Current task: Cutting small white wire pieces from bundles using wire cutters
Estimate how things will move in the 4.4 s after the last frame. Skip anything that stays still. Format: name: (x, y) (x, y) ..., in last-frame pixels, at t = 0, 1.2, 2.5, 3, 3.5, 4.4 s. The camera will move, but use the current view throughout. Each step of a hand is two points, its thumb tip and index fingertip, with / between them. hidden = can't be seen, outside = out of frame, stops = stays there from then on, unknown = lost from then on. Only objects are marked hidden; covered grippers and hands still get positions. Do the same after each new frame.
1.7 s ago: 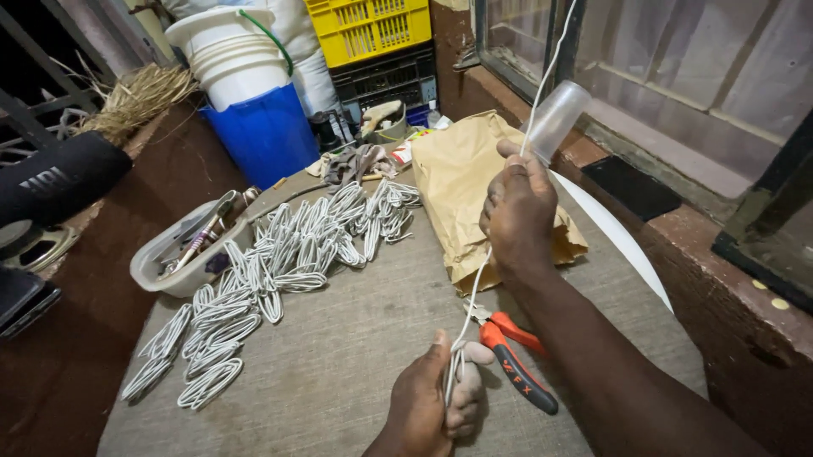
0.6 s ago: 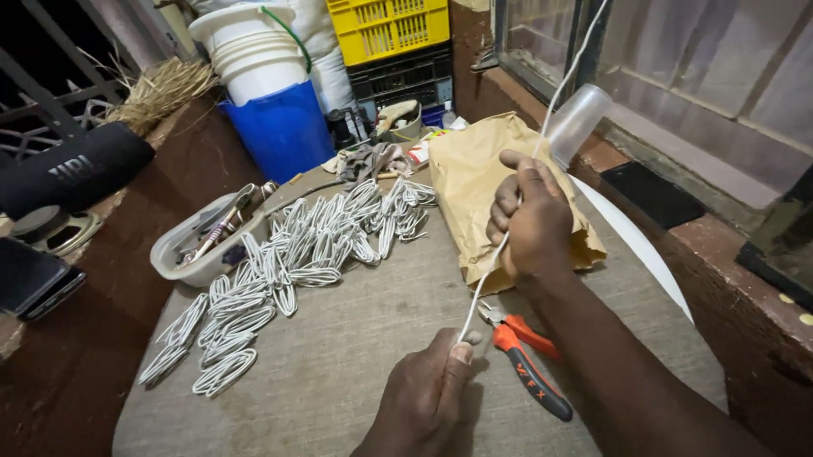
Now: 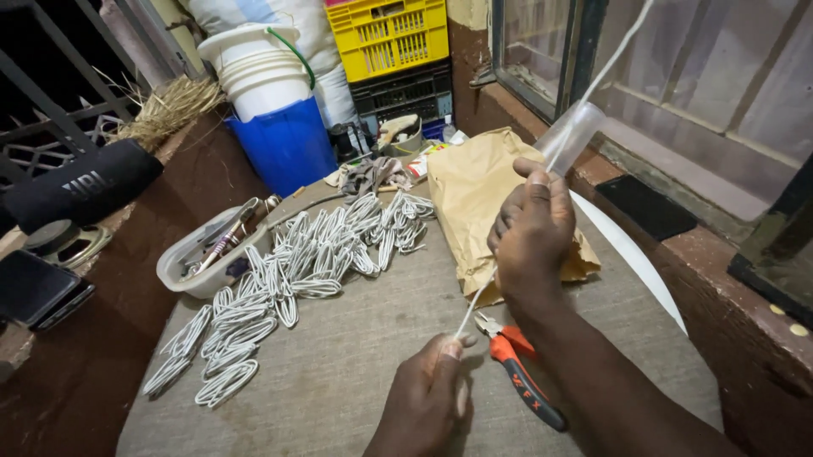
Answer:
long white wire: (546, 175) (477, 233) (279, 338) (320, 295) (270, 339) (264, 347)
left hand: (455, 348)/(482, 347) (450, 348)/(481, 333) (336, 331)/(366, 324) (412, 376)/(383, 391) (441, 332)/(399, 354) (432, 348)/(400, 364)
right hand: (542, 176)/(513, 166) (492, 183)/(464, 179) (425, 236)/(412, 259) (425, 227)/(439, 271) (414, 236)/(407, 260) (423, 336)/(432, 343)

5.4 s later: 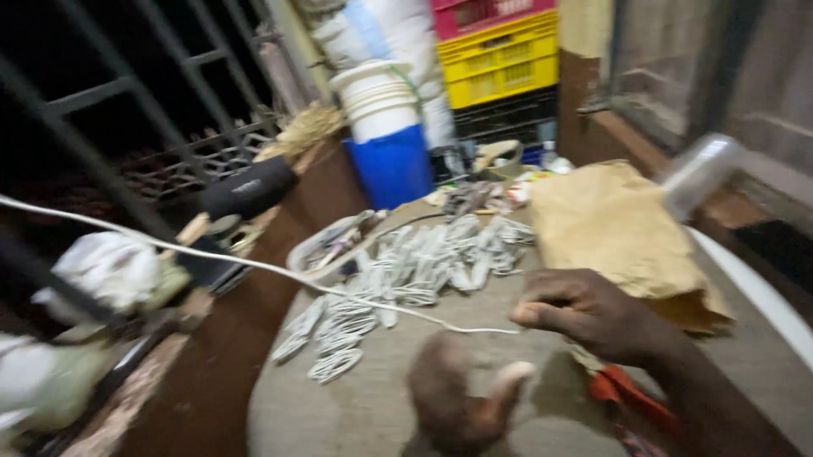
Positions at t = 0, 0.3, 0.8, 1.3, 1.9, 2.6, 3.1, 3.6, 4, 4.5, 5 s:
long white wire: (337, 292) (319, 298) (339, 341) (367, 335) (343, 343) (516, 184) (452, 260) (469, 265) (467, 252) (421, 267) (401, 344)
left hand: (528, 372)/(491, 366) (522, 364)/(526, 368) (531, 355)/(514, 346) (503, 350)/(470, 358) (477, 329)/(446, 344) (522, 368)/(490, 318) (481, 338)/(483, 290) (535, 352)/(510, 292) (533, 337)/(514, 286) (574, 361)/(521, 353) (597, 339)/(543, 358)
right hand: (517, 318)/(526, 330) (522, 322)/(534, 337) (528, 335)/(537, 347) (499, 324)/(517, 337) (483, 302)/(499, 325) (567, 273)/(551, 268) (486, 310)/(502, 335) (524, 274)/(535, 307) (550, 258)/(564, 292) (559, 269)/(560, 305) (615, 241)/(597, 276)

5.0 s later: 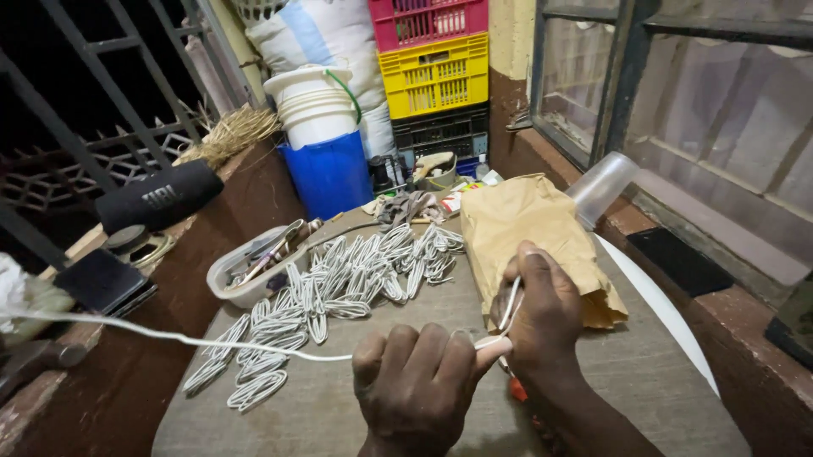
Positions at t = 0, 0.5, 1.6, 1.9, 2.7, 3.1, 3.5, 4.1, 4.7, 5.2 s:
long white wire: (318, 358) (332, 303) (246, 322) (240, 332) (396, 216) (380, 216) (410, 233) (416, 224) (442, 228) (426, 196)
left hand: (503, 341)/(457, 362) (470, 335)/(418, 303) (261, 321)/(278, 350) (259, 342)/(280, 361) (384, 223)/(411, 253) (389, 224)/(409, 236) (399, 228)/(431, 246) (424, 226)/(444, 250) (458, 234)/(457, 258) (478, 274)/(480, 252)
right hand: (525, 246)/(510, 279) (530, 237)/(511, 282) (498, 260)/(501, 305) (478, 373)/(478, 376) (424, 329)/(431, 351) (430, 311)/(429, 323) (435, 312)/(432, 332) (475, 293)/(475, 322) (482, 264)/(485, 304) (505, 266)/(520, 307)

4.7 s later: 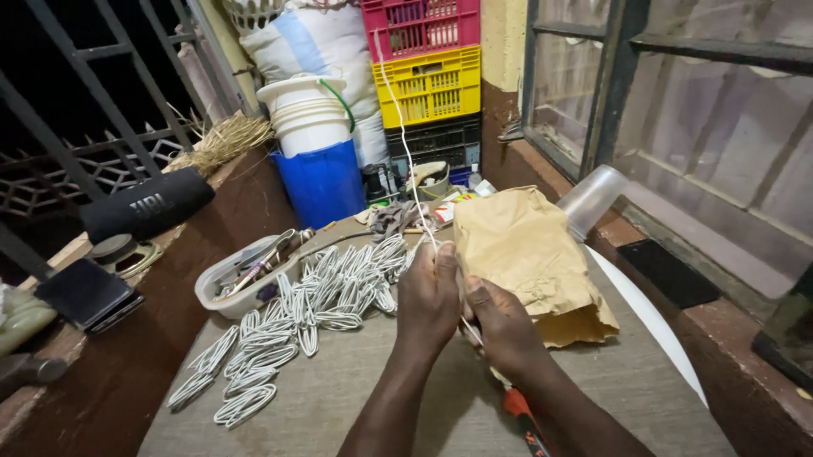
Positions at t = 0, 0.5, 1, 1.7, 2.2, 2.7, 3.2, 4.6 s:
long white wire: (432, 239) (416, 207) (325, 350) (524, 362) (517, 387) (465, 447) (418, 362) (443, 365)
left hand: (448, 245)/(446, 268) (466, 286)/(469, 264) (478, 358)/(472, 356) (519, 395)/(511, 360) (480, 411)/(482, 408) outside (417, 379)/(434, 368) (435, 393)/(458, 380)
right hand: (472, 275)/(474, 315) (494, 278)/(509, 318) (476, 296)/(512, 329) (521, 248)/(521, 283) (533, 240)/(523, 279) (465, 289)/(446, 315) (458, 295)/(426, 320) (485, 278)/(462, 309)

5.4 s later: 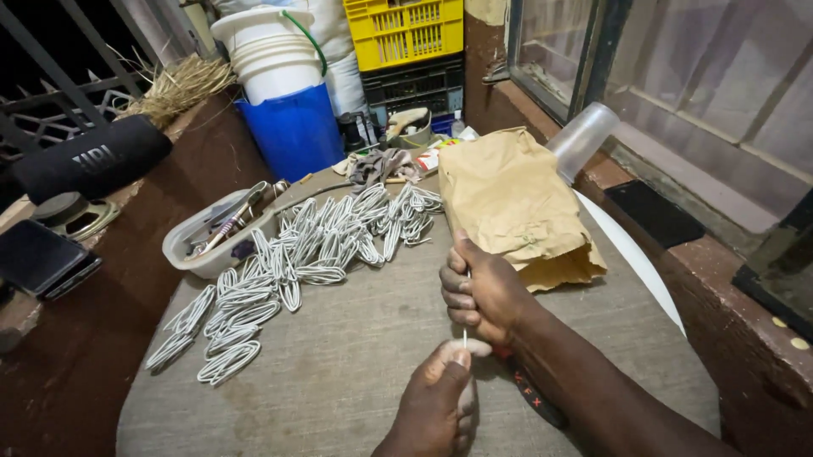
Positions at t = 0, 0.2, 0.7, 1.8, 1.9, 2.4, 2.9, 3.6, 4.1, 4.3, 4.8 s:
long white wire: (465, 339) (449, 330) (441, 328) (421, 313) (421, 315) (412, 320) (417, 328) (432, 325) (424, 321) stops
left hand: (466, 350)/(487, 355) (450, 348)/(472, 350) (440, 346)/(461, 326) (424, 329)/(447, 327) (422, 331)/(446, 330) (413, 338)/(433, 330) (422, 342)/(445, 317) (431, 339)/(445, 369) (419, 338)/(435, 350) (420, 332)/(435, 355) (422, 329)/(436, 341)
right hand: (459, 228)/(461, 266) (455, 229)/(441, 270) (445, 261)/(427, 278) (414, 279)/(417, 293) (413, 280)/(415, 294) (434, 267)/(414, 274) (429, 264)/(409, 271) (413, 270)/(437, 311) (406, 286)/(447, 311) (410, 285)/(449, 313) (411, 279)/(453, 309)

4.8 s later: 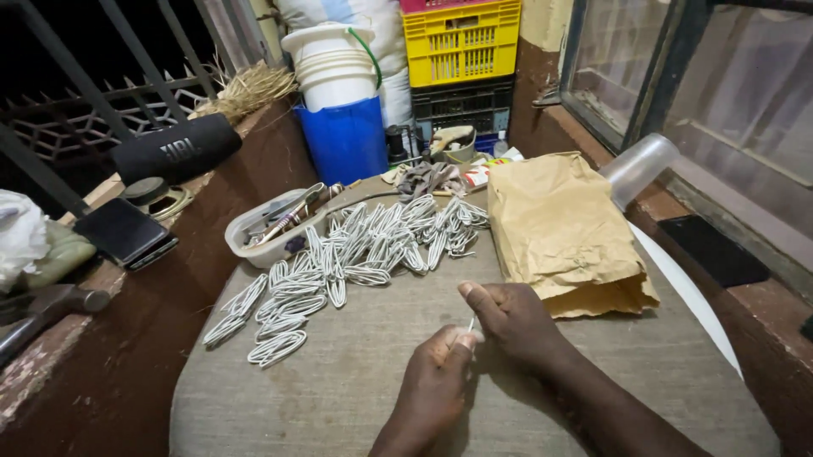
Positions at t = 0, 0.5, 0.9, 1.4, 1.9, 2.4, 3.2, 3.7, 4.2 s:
long white wire: (471, 326) (469, 333) (447, 391) (443, 407) (453, 414) (496, 403) (458, 421) (460, 427) (465, 428)
orange and black wire cutters: (563, 386) (563, 386) (563, 386) (547, 386) (564, 375) (596, 380) (571, 363) (577, 365) (579, 368)
left hand: (471, 335)/(483, 349) (459, 345)/(485, 353) (465, 357)/(481, 361) (464, 360)/(486, 362) (470, 367)/(500, 368) (520, 343)/(531, 362) (501, 345)/(514, 365) (509, 348)/(519, 370) (514, 356)/(527, 378)
right hand: (463, 286)/(502, 320) (460, 285)/(482, 332) (522, 325)/(561, 336) (540, 405)/(581, 390) (547, 385)/(554, 407) (570, 390)/(616, 402) (577, 392)/(553, 380) (580, 395)/(549, 383) (569, 388)/(580, 394)

